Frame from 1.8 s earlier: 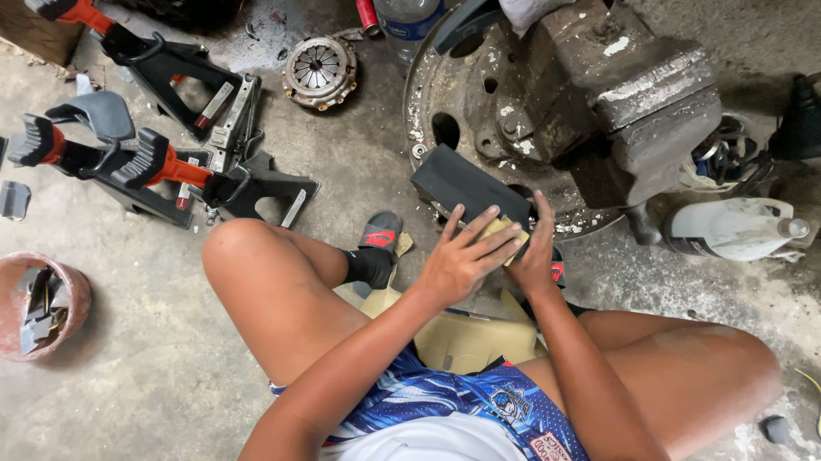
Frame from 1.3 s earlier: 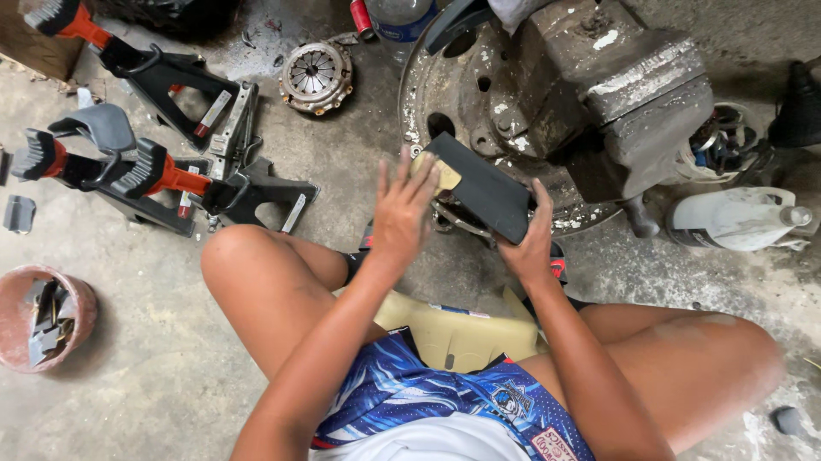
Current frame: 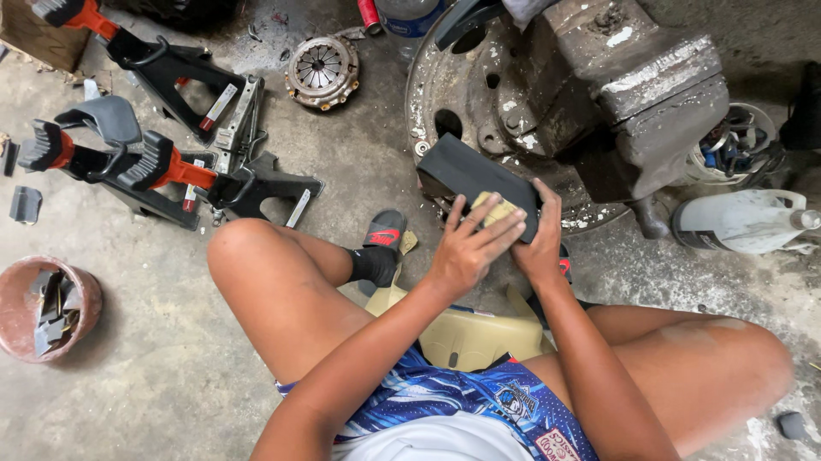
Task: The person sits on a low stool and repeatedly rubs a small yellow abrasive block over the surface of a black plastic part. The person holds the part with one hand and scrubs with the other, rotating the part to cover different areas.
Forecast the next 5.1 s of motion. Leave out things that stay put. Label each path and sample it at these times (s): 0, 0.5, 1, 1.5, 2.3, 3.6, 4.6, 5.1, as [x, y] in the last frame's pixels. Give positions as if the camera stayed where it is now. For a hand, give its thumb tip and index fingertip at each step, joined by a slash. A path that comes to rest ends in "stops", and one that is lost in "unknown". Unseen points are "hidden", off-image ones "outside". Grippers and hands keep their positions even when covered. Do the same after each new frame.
black plastic part: [477, 183] [485, 184] [480, 181] [485, 185] [477, 183] [474, 177] [465, 216] [444, 239]
yellow abrasive pad: [498, 213] [430, 169] [495, 216] [430, 161] [497, 210] [523, 194] [529, 250] [516, 248]
left hand: [495, 244]/[521, 225] [409, 192]/[444, 175] [481, 245]/[513, 221] [411, 181]/[446, 160] [495, 245]/[523, 220] [446, 181]/[455, 183] [439, 210]/[450, 217] [415, 236]/[418, 221]
right hand: [513, 217]/[538, 180] [505, 222]/[537, 180] [511, 215]/[538, 178] [501, 222]/[530, 182] [518, 219]/[532, 184] [518, 194]/[532, 193] [538, 263]/[533, 230] [525, 272]/[516, 238]

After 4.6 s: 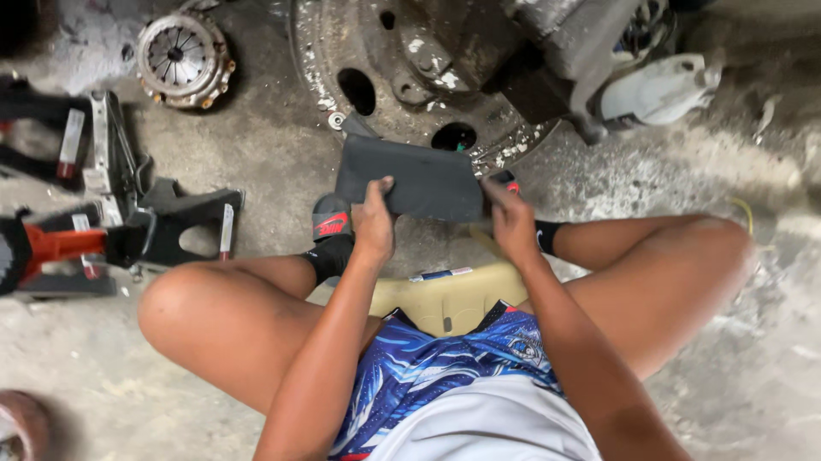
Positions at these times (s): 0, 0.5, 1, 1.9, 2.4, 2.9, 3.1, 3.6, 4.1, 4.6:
black plastic part: [410, 179] [398, 210] [394, 213] [418, 215] [420, 212] [424, 209] stops
yellow abrasive pad: [485, 193] [470, 194] [474, 191] [394, 191] [471, 178] [479, 173] [469, 172] [403, 159] [407, 159] [475, 170]
left hand: [382, 183]/[395, 185] [368, 218]/[365, 201] [366, 221]/[366, 208] [399, 215]/[400, 212] [398, 219]/[406, 217] [409, 217]/[411, 211] [413, 216]/[414, 211] [417, 215]/[417, 207] [415, 215]/[412, 206] [423, 215]/[418, 202]
right hand: [497, 202]/[483, 171] [487, 214]/[468, 184] [482, 205]/[471, 178] [417, 191]/[380, 177] [472, 185]/[465, 167] [478, 182]/[482, 171] [466, 181]/[469, 170] [400, 168]/[407, 156] [407, 170]/[416, 159] [475, 182]/[483, 176]

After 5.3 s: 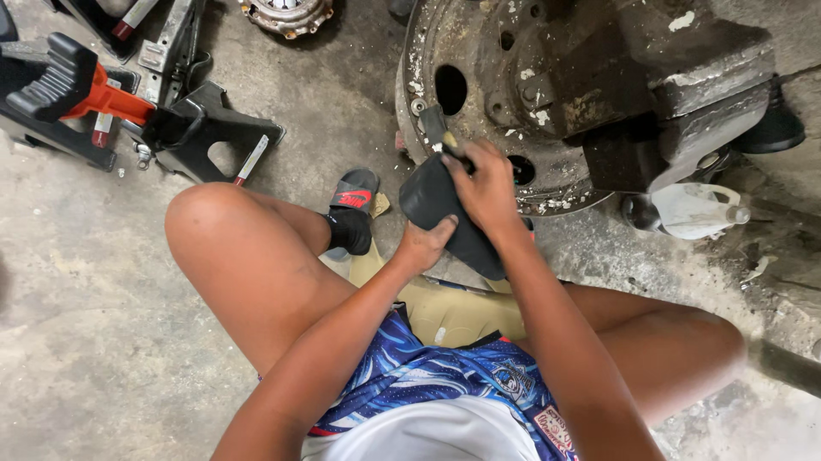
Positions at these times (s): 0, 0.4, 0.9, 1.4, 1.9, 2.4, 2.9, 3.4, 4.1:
yellow abrasive pad: [454, 146] [526, 225] [455, 172] [487, 213] [482, 201] [448, 171] [505, 226] [412, 156] [488, 224]
right hand: [449, 160]/[454, 145] [536, 249]/[528, 230] [469, 193]/[461, 174] [507, 236]/[493, 219] [494, 219]/[490, 205] [467, 196]/[457, 176] [521, 248]/[512, 230] [431, 180]/[418, 163] [505, 245]/[494, 227]

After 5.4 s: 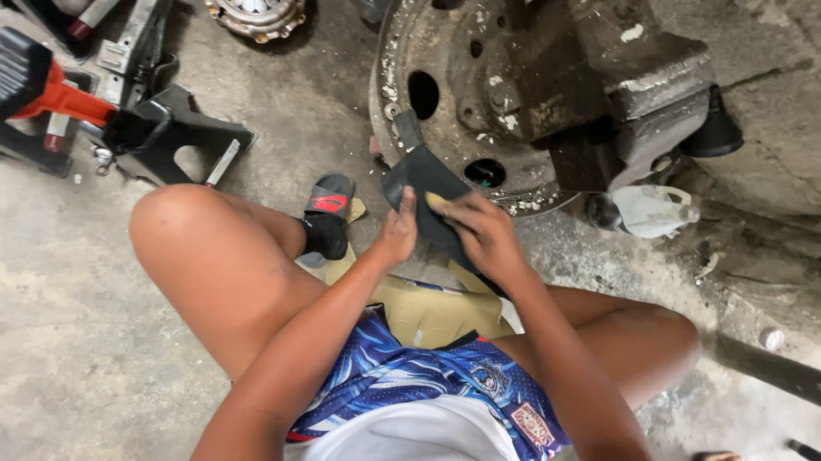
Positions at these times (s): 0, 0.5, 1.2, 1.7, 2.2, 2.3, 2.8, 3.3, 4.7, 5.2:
black plastic part: [436, 209] [440, 209] [437, 212] [442, 210] [455, 174] [453, 167] [447, 160] [446, 165] [427, 155] [435, 166]
yellow abrasive pad: [439, 202] [456, 212] [424, 192] [459, 194] [532, 219] [524, 213] [452, 182] [505, 212] [442, 177] [491, 205]
left hand: [409, 189]/[420, 193] [412, 193]/[424, 196] [414, 192]/[427, 208] [425, 196]/[432, 188] [433, 159]/[443, 163] [430, 150]/[436, 154] [419, 146]/[428, 152] [415, 147]/[423, 149] [384, 137]/[399, 143] [401, 147]/[407, 160]
right hand: [458, 225]/[442, 205] [478, 239]/[458, 218] [449, 204]/[426, 185] [484, 220]/[458, 199] [531, 231]/[531, 219] [519, 224]/[520, 210] [456, 214]/[447, 179] [503, 232]/[509, 210] [424, 215]/[417, 175] [485, 223]/[492, 194]

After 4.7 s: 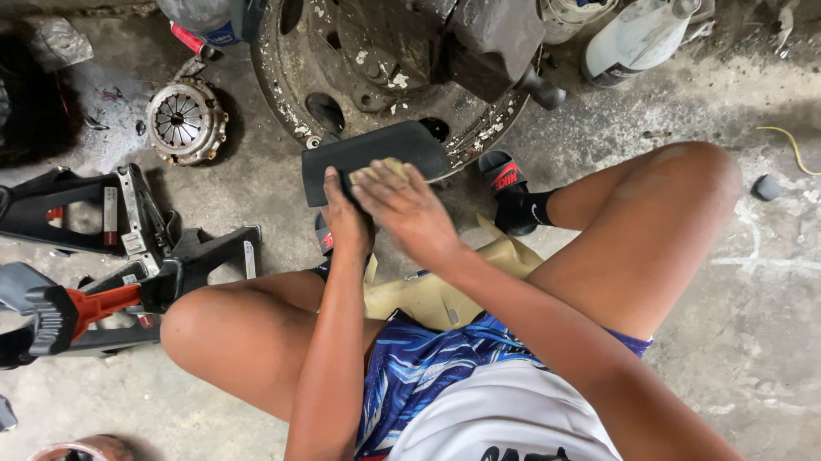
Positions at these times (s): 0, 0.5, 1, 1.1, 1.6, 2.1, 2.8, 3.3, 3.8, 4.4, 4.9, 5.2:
black plastic part: [375, 156] [384, 162] [385, 155] [381, 154] [403, 157] [396, 140] [397, 145] [403, 155] [391, 164] [392, 167] [407, 175] [404, 189]
yellow abrasive pad: [382, 173] [459, 158] [379, 172] [372, 170] [457, 176] [377, 170] [510, 134] [349, 171] [453, 164] [386, 185] [362, 195] [438, 162]
left hand: [326, 170]/[347, 163] [343, 169]/[359, 174] [343, 172]/[359, 165] [332, 173]/[362, 163] [336, 169]/[380, 152] [326, 173]/[362, 147] [324, 175]/[366, 148] [331, 193]/[347, 171] [323, 191]/[355, 164] [325, 199]/[356, 174] [342, 208]/[363, 185] [339, 212]/[359, 190]
right hand: [392, 214]/[358, 188] [465, 177]/[453, 147] [378, 212]/[355, 181] [375, 212]/[350, 181] [472, 184]/[453, 168] [394, 195]/[362, 174] [512, 156]/[504, 123] [358, 223]/[326, 196] [474, 178]/[452, 153] [399, 211]/[378, 190] [391, 206]/[359, 201] [463, 175]/[440, 166]

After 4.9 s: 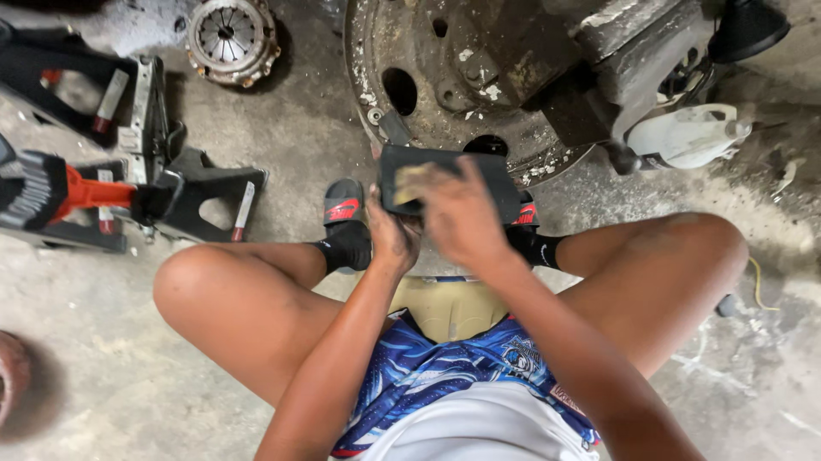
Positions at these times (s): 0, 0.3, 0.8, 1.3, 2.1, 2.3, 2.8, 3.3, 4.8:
black plastic part: [446, 179] [440, 191] [412, 212] [396, 205] [397, 186] [406, 177] [444, 152] [456, 145] [460, 199]
yellow abrasive pad: [412, 183] [491, 180] [480, 204] [513, 169] [480, 182] [491, 182] [509, 157] [452, 165] hidden
left hand: [372, 186]/[400, 172] [369, 189]/[396, 175] [337, 207]/[363, 191] [315, 197]/[349, 179] [319, 183]/[350, 166] [330, 178]/[357, 163] [373, 157]/[409, 142] [391, 152]/[425, 140] [382, 200]/[412, 187]
right hand: [434, 204]/[407, 188] [510, 200]/[491, 184] [495, 220]/[477, 207] [513, 184]/[510, 173] [485, 209]/[487, 177] [498, 210]/[497, 179] [515, 180]/[512, 154] [476, 202]/[443, 175] [415, 207]/[399, 184]

